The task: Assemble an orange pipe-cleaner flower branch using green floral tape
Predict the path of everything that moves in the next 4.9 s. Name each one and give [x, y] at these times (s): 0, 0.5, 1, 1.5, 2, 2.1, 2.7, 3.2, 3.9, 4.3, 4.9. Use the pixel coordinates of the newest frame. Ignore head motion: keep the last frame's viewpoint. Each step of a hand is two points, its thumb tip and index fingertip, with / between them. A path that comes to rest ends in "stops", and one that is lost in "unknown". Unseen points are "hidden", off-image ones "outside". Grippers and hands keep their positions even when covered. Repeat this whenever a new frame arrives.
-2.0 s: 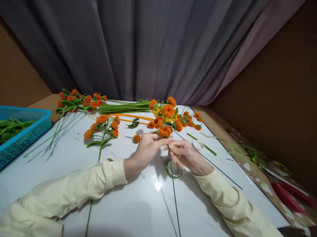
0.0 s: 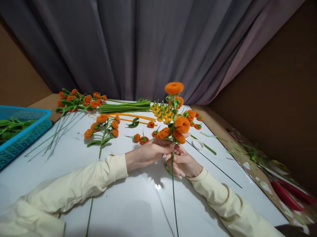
orange pipe-cleaner flower branch: [174, 128] [168, 126] [167, 125] [165, 126] [164, 127] [164, 127] [171, 125] [165, 128] [162, 130] [162, 130] [162, 125]
left hand: [181, 146]/[181, 153] [178, 140]/[176, 151] [178, 139]/[177, 156] [174, 140]/[172, 149] [173, 140]/[172, 150] [171, 139]/[173, 148] [161, 138]/[167, 144] [152, 108]/[155, 111] [160, 128]/[159, 124] [157, 121]/[156, 124] [160, 142]/[162, 143]
right hand: [172, 156]/[167, 162] [168, 149]/[168, 155] [166, 149]/[170, 155] [168, 149]/[166, 153] [167, 150]/[167, 157] [167, 150]/[167, 156] [172, 150]/[171, 156] [168, 156]/[167, 162] [165, 156]/[165, 162] stops

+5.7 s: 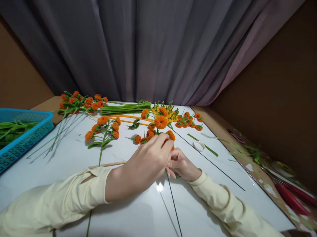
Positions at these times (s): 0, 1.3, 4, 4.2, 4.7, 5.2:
orange pipe-cleaner flower branch: [159, 129] [163, 134] [164, 133] [164, 133] stops
left hand: [167, 153]/[170, 154] [159, 146]/[156, 143] [131, 108]/[118, 127] [155, 123]/[147, 133] [174, 150]/[173, 148] [172, 156]/[177, 156]

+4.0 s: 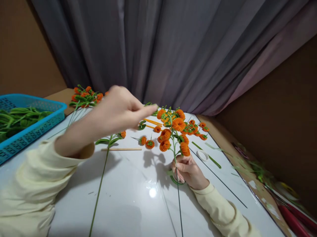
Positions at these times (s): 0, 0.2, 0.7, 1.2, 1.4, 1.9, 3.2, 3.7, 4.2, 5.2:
left hand: [149, 110]/[135, 127] [167, 127]/[158, 136] [183, 156]/[181, 154] [181, 161]/[184, 163] [163, 134]/[168, 137] [174, 143]/[171, 142] [170, 133]/[167, 130] unknown
right hand: [174, 164]/[173, 170] [174, 164]/[173, 171] [172, 167]/[175, 174] [172, 165]/[175, 173] [173, 166]/[174, 173] [173, 167]/[173, 174] [171, 167]/[173, 176] [169, 169]/[175, 179] [172, 167]/[174, 176] [172, 166]/[174, 175]

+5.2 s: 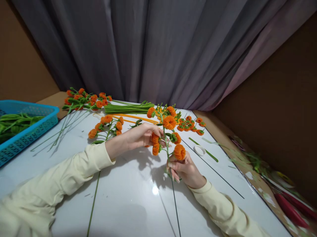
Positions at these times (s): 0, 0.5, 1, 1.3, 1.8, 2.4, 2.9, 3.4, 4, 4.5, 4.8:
left hand: [159, 136]/[162, 134] [165, 133]/[162, 137] [161, 150]/[164, 140] [169, 140]/[168, 142] [167, 153]/[169, 149] [175, 154]/[169, 154] [173, 152]/[167, 154] [172, 153]/[166, 158] [172, 154]/[170, 159] [173, 153]/[175, 155] [174, 153]/[171, 159]
right hand: [167, 162]/[169, 171] [166, 163]/[168, 171] [167, 163]/[170, 171] [167, 163]/[169, 171] [168, 160]/[170, 169] [168, 159]/[167, 166] [166, 158]/[166, 165] [166, 159]/[165, 165] [167, 160]/[168, 168] [166, 160]/[170, 169] [167, 160]/[168, 167]

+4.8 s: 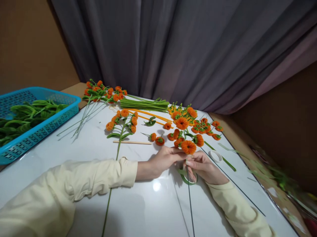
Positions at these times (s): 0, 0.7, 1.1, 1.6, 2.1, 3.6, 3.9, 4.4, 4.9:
orange pipe-cleaner flower branch: [184, 135] [183, 134] [187, 134] [185, 134] [185, 135] [180, 136] [174, 137] [175, 136] [169, 142]
green pipe-cleaner leaf: [151, 122] [151, 122] [151, 122] [151, 122] [151, 122] [151, 122] [151, 122] [151, 122] [161, 116]
left hand: [196, 157]/[190, 162] [194, 156]/[185, 164] [198, 156]/[195, 162] [196, 155]/[192, 170] [194, 153]/[191, 161] [190, 156]/[185, 163] [187, 156]/[185, 163] [188, 158]/[186, 161] [187, 150]/[184, 155]
right hand: [185, 162]/[185, 170] [184, 160]/[183, 166] [186, 164]/[184, 170] [183, 159]/[185, 166] [186, 161]/[183, 167] [185, 161]/[184, 169] [186, 162]/[186, 168] [196, 125]/[195, 127] [142, 130]/[142, 127]

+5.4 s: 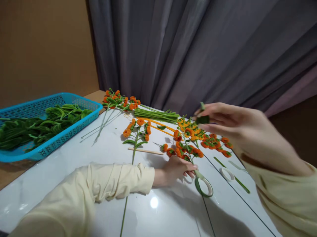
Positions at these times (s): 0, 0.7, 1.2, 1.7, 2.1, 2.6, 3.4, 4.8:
orange pipe-cleaner flower branch: [186, 147] [193, 151] stops
green floral tape roll: [204, 186] [213, 188] stops
green pipe-cleaner leaf: [202, 118] [223, 166] [207, 169] [202, 167] [200, 167] [203, 167] [206, 168] [203, 169]
left hand: [198, 166]/[197, 171] [204, 169]/[199, 176] [203, 170]/[200, 176] [203, 171]/[200, 177] [205, 171]/[199, 178] [204, 171]/[196, 176] [206, 172]/[197, 175] [207, 176]/[196, 177]
right hand: [198, 125]/[198, 117] [221, 169]/[216, 165] [215, 174]/[203, 165] [212, 167]/[206, 168] [208, 168]/[199, 166] [205, 170]/[206, 166] [206, 170]/[203, 164] [208, 178]/[207, 168]

